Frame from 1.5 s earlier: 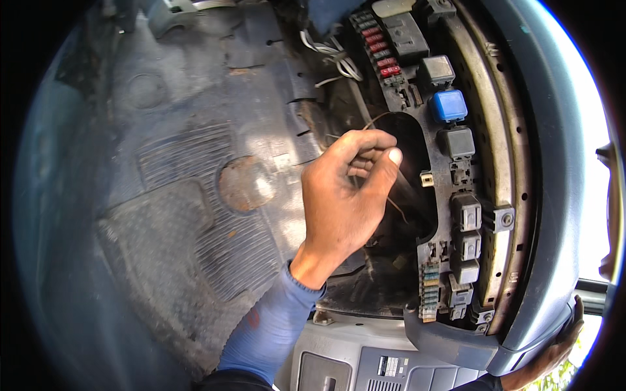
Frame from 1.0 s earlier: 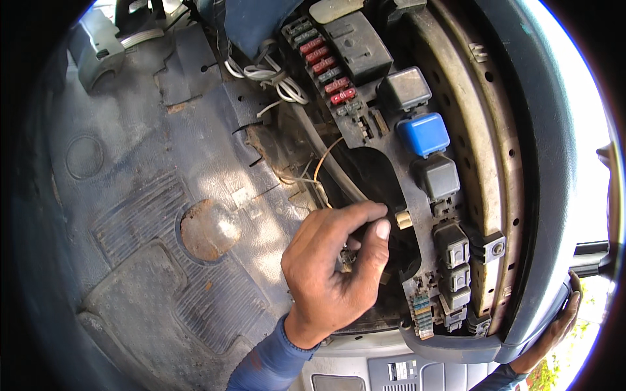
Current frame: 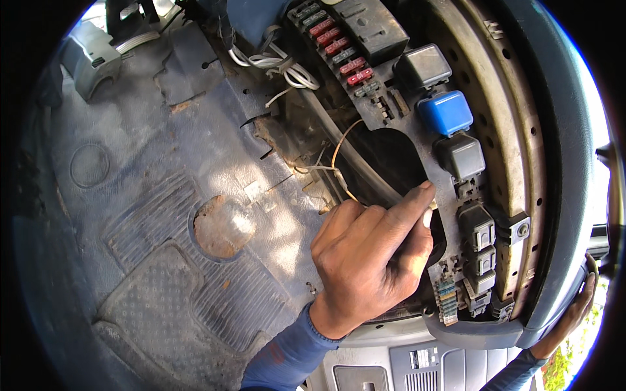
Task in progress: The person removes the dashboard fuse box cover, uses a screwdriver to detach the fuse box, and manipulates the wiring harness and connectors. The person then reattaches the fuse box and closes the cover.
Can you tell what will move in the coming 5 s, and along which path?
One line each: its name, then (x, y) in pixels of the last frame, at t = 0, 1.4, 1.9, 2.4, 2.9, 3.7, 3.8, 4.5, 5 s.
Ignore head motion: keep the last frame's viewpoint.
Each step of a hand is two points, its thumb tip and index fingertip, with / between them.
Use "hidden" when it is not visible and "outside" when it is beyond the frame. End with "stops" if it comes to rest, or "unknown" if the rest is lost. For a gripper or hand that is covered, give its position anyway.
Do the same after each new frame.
left hand: (412, 216)/(421, 187) (420, 213)/(418, 164) (432, 239)/(411, 156) (435, 235)/(403, 150) (434, 236)/(406, 150) (434, 238)/(407, 148) (439, 239)/(409, 150) (433, 243)/(417, 170) (447, 257)/(464, 230)

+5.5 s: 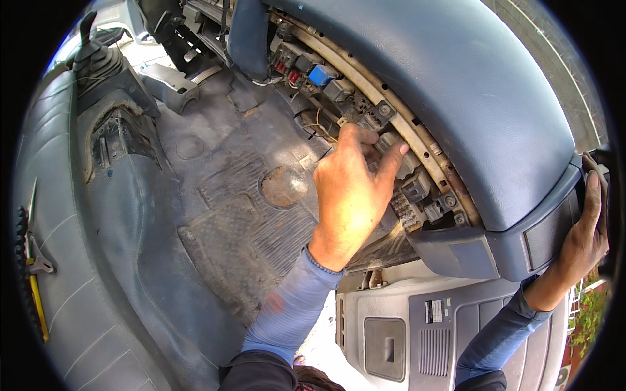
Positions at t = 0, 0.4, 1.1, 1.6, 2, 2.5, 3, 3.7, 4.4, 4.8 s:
left hand: (399, 148)/(373, 140) (396, 137)/(370, 134) (393, 140)/(375, 146) (254, 86)/(232, 80) (254, 210)/(248, 195) (204, 166)/(200, 151) (79, 96)/(80, 88) unknown
right hand: (590, 177)/(588, 164) (585, 175)/(581, 160) (558, 181)/(563, 156) (575, 154)/(573, 143) (568, 165)/(571, 149) (569, 177)/(570, 161) (327, 218)/(344, 164) (189, 107)/(187, 113) (187, 118)/(183, 121) (167, 80)/(165, 85)

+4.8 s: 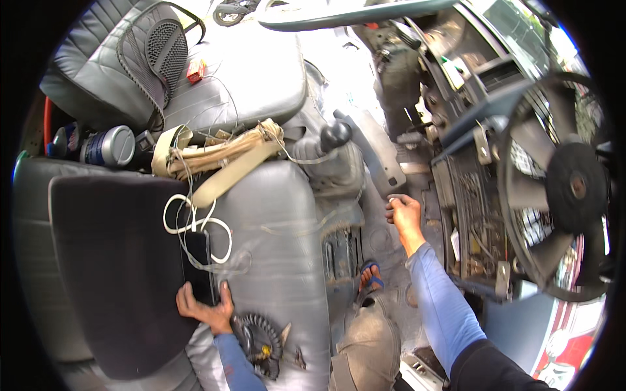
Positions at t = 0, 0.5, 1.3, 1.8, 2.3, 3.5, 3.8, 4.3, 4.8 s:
blue-handled screwdriver: hidden hidden hidden hidden hidden outside (418, 346) (441, 303) (441, 305)
right hand: (392, 198)/(387, 197) (365, 124)/(367, 117) (355, 112)/(357, 110) (356, 102)/(358, 103) (374, 107)/(371, 111) outside/(455, 389) (452, 325)/(441, 317) (468, 289)/(464, 282) (466, 291)/(463, 281)

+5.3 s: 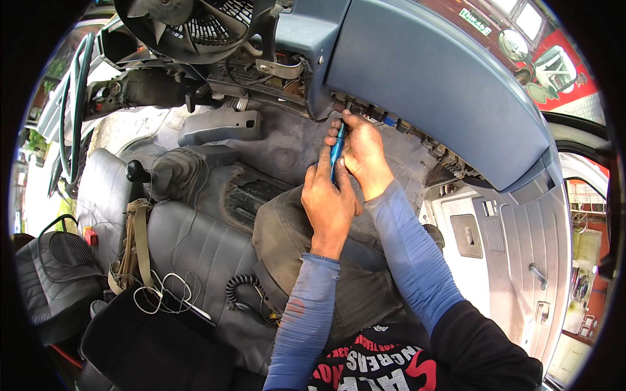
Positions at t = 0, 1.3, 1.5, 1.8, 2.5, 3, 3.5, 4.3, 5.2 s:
blue-handled screwdriver: (337, 145) (352, 144) (326, 147) hidden hidden hidden hidden hidden (339, 143)
left hand: (340, 163)/(326, 146) (355, 156)/(341, 146) (333, 157)/(321, 154) unknown
right hand: (346, 111)/(335, 109) (366, 111)/(368, 107) (136, 182)/(147, 173) (103, 89)/(112, 105) (113, 119)/(119, 97) (111, 101)/(113, 88) (107, 94)/(119, 101) (101, 96)/(112, 102) (402, 155)/(394, 162)

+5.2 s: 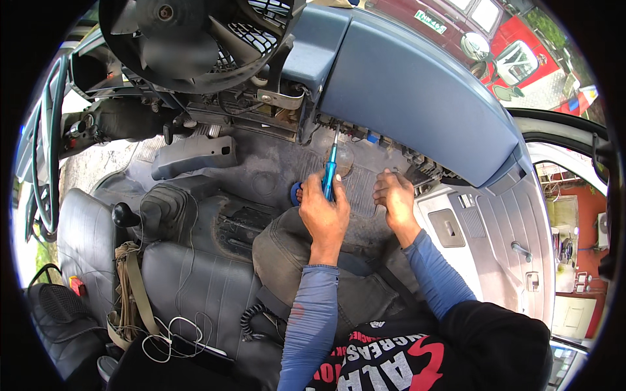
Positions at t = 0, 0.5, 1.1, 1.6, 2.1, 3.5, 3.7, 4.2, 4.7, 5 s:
blue-handled screwdriver: (332, 166) (331, 167) (329, 168) (336, 163) (326, 168) (353, 200) (342, 208) (362, 198) (408, 189) (406, 188)
left hand: (339, 178)/(327, 174) (339, 176)/(326, 174) (321, 162)/(330, 167) (325, 170)/(331, 173) (312, 174)/(327, 178) (351, 207)/(342, 211) (347, 211)/(337, 213) (363, 206)/(351, 204) (410, 207)/(396, 193) (408, 203)/(394, 190)
right hand: (387, 169)/(379, 176) (414, 157)/(404, 152) (366, 148)/(344, 157) (341, 132)/(332, 142) (331, 133)/(330, 139) (359, 177)/(351, 180) (348, 202)/(350, 205) (375, 190)/(364, 193) (415, 166)/(403, 166) (411, 165)/(401, 165)

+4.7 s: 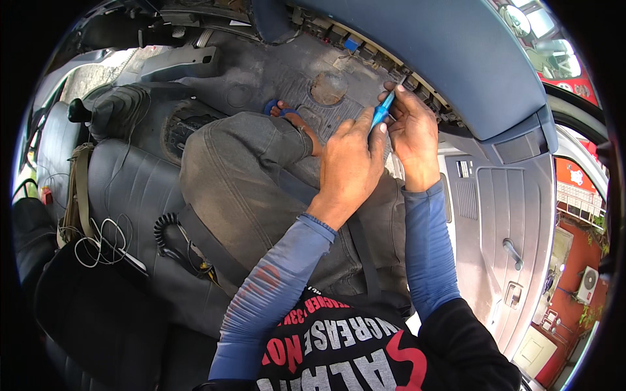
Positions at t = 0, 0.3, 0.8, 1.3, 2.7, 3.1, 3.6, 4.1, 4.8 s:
blue-handled screwdriver: (383, 108) (382, 107) (385, 102) (380, 112) (380, 125) (375, 115) (383, 113) (376, 130) (333, 165)
left hand: (380, 129)/(367, 111) (380, 125)/(365, 107) (378, 135)/(371, 108) (372, 121)/(367, 118) (368, 119)/(370, 124) (371, 122)/(368, 129) (368, 121)/(370, 131) (370, 121)/(374, 132) (333, 172)/(337, 184)
right hand: (401, 87)/(386, 86) (398, 87)/(385, 85) (398, 88)/(382, 83) (391, 82)/(383, 87) (400, 86)/(383, 89) (392, 81)/(381, 83) (397, 81)/(386, 83) (404, 78)/(389, 78) (345, 127)/(341, 131)

